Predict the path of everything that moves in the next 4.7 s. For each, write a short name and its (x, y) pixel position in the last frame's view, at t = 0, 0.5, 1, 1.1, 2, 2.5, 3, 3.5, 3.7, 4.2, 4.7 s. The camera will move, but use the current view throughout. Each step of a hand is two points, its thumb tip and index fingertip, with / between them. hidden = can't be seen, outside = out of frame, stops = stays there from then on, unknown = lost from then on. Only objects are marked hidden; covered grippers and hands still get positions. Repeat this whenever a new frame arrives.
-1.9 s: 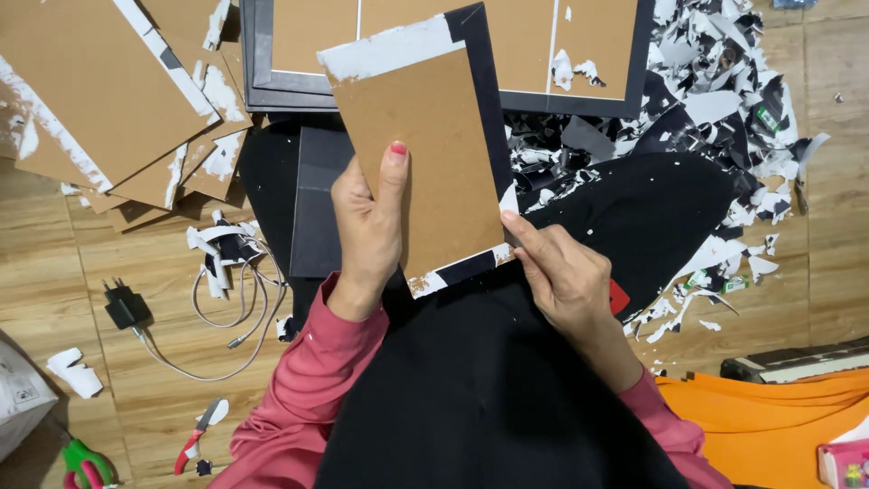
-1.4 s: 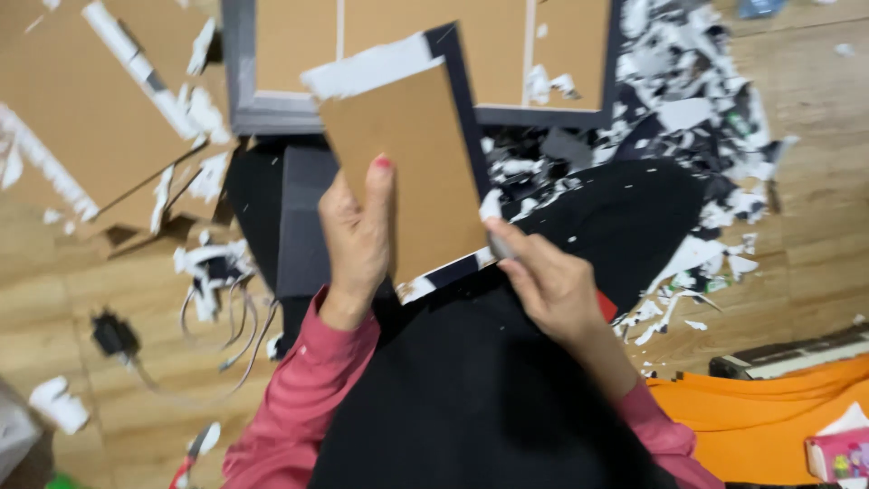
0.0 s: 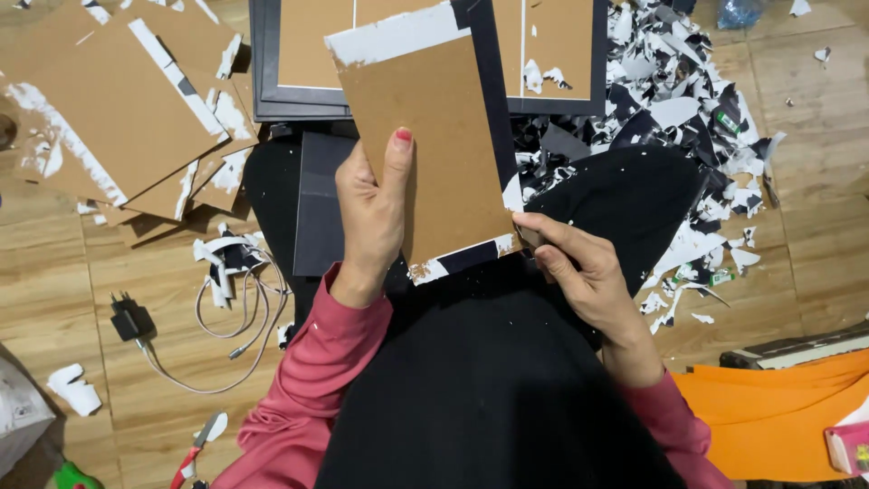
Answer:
small brown cardboard panel with torn black and white paper: (432, 143) (417, 189) (421, 191) (424, 190) (451, 111) (459, 76) (453, 66) (458, 42) stops
red utility knife: (559, 261) (553, 297) (568, 305) (566, 301) (549, 198) (547, 147) (527, 174) (540, 156) (540, 170) (541, 162) (540, 156)
left hand: (402, 126)/(415, 144) (385, 182)/(396, 170) (394, 188)/(404, 155) (398, 186)/(409, 159) (434, 92)/(429, 72) (462, 62)/(455, 39) (457, 42)/(495, 35) (490, 43)/(498, 17) (487, 38)/(496, 14) (487, 43)/(494, 16) (488, 47)/(495, 17)
right hand: (540, 247)/(521, 216) (529, 282)/(518, 239) (516, 274)/(510, 237) (514, 270)/(509, 237) (535, 179)/(526, 146) (536, 132)/(531, 105) (528, 132)/(519, 130) (535, 124)/(521, 136) (532, 136)/(517, 155) (530, 129)/(517, 150) (527, 135)/(532, 152)

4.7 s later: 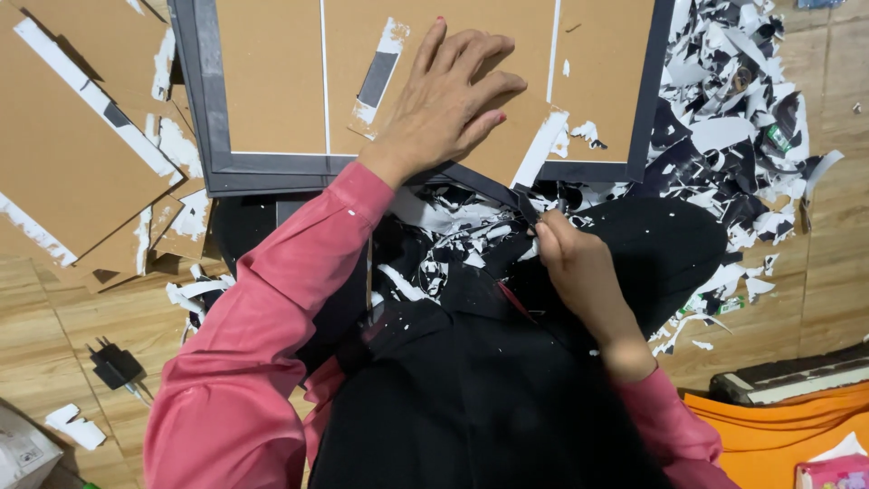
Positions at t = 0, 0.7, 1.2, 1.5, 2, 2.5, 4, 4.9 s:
small brown cardboard panel with torn black and white paper: (458, 115) (459, 127) (458, 126) (457, 125) (484, 216) (502, 263) (457, 190) (469, 126)
red utility knife: (557, 255) (552, 210) (538, 240) (543, 244) (591, 232) (602, 244) (583, 284) (532, 274)
left hand: (501, 118)/(514, 85) (506, 125)/(497, 83) (512, 116)/(493, 76) (512, 116)/(490, 72) (515, 224)/(470, 214) (521, 281)/(535, 258) (468, 101)/(447, 56) (487, 44)/outside
right hand: (543, 229)/(547, 244) (518, 201)/(528, 206) (513, 216)/(523, 216) (517, 219)/(523, 215) (565, 211)/(574, 221) (569, 217)/(575, 218) (575, 263)/(555, 224) (520, 251)/(513, 205)

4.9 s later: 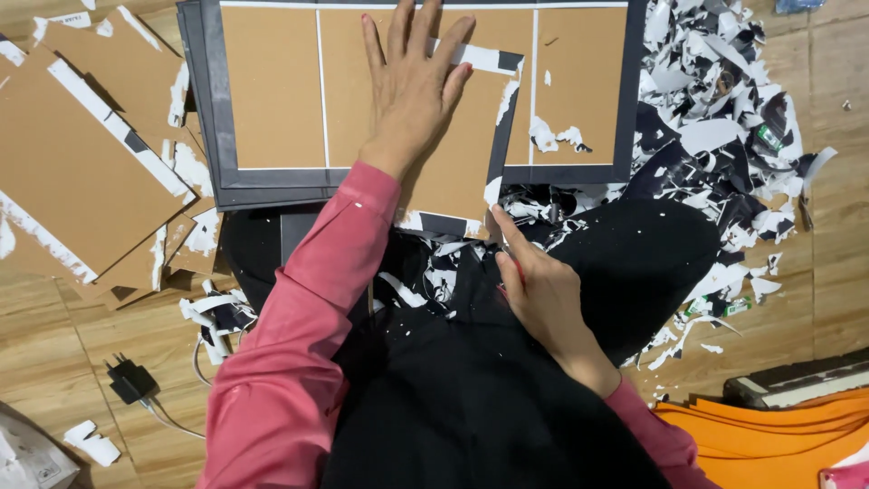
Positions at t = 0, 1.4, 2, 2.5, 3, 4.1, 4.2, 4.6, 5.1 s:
small brown cardboard panel with torn black and white paper: (455, 140) (455, 140) (454, 139) (455, 143) (455, 143) (434, 148) (407, 169) (427, 199) (442, 150)
red utility knife: (519, 276) (520, 273) (513, 282) (497, 289) hidden (602, 281) (596, 283) (559, 263) (549, 281)
left hand: (466, 65)/(469, 23) (466, 65)/(472, 22) (466, 66)/(470, 24) (429, 53)/(429, 6) outside (372, 196)/(371, 171) (335, 166)/(326, 157) (378, 167)/(366, 178) (432, 107)/(428, 36)
right hand: (506, 254)/(498, 211) (502, 250)/(497, 208) (503, 243)/(493, 197) (452, 290)/(463, 231) unknown

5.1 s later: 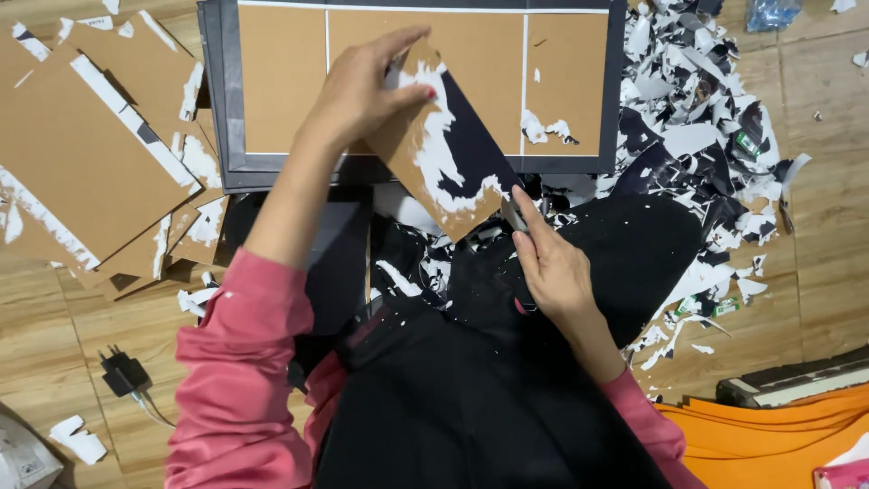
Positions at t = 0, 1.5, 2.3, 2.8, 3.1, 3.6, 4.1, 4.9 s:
red utility knife: (536, 258) (547, 240) (545, 240) (542, 235) (617, 176) (547, 235) (543, 237) (531, 238)
left hand: (428, 95)/(425, 30) (437, 87)/(436, 36) stops
right hand: (520, 233)/(518, 189) (489, 225)/(472, 188) (508, 213)/(498, 169) (492, 225)/(462, 189) (605, 150)/(604, 107) (498, 216)/(482, 175) (499, 214)/(481, 177) (497, 214)/(485, 171)

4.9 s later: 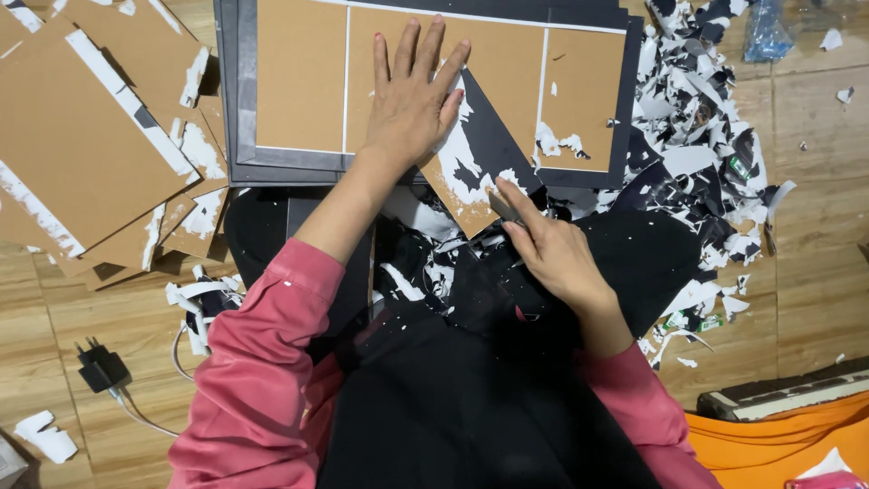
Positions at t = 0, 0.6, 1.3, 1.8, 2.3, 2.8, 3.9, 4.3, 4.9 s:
red utility knife: (546, 250) (614, 207) (554, 244) (537, 244) (534, 257) (546, 244) (599, 213) (577, 231) (615, 192)
left hand: (461, 91)/(466, 41) (461, 90)/(466, 42) (460, 90)/(467, 42) (460, 90)/(466, 42) (455, 92)/(443, 46) (488, 127)/(480, 67) stops
right hand: (513, 224)/(503, 180) (602, 179)/(609, 141) (508, 213)/(498, 172) (506, 219)/(502, 175) (511, 230)/(510, 186) (522, 217)/(521, 176) (586, 188)/(588, 150) (528, 203)/(516, 161) (588, 159)/(586, 120)

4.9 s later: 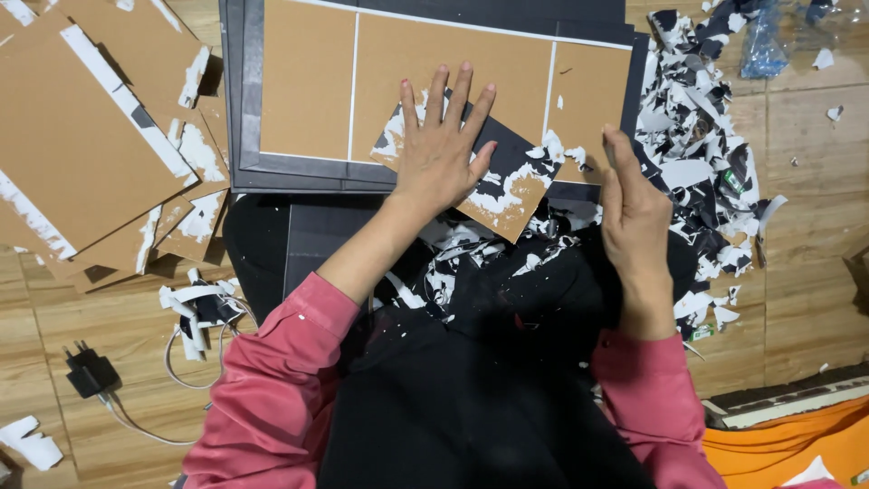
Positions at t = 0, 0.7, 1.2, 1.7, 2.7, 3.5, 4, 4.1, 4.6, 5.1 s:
red utility knife: (625, 211) (600, 224) (593, 267) (578, 260) (551, 257) (544, 262) (549, 262) (549, 262) (617, 223) (541, 243)
left hand: (497, 144)/(494, 83) (497, 146)/(497, 86) (489, 151)/(504, 133) (503, 123)/(523, 82) (517, 115)/(528, 76) (518, 115)/(531, 78) (518, 117)/(531, 82) stops
right hand: (599, 176)/(598, 138) (570, 186)/(566, 150) (541, 246)/(530, 201) (521, 248)/(506, 205) (502, 244)/(482, 208) (503, 243)/(485, 211) (514, 245)/(502, 197) (500, 246)/(483, 204) (594, 198)/(595, 155) (532, 214)/(518, 197)

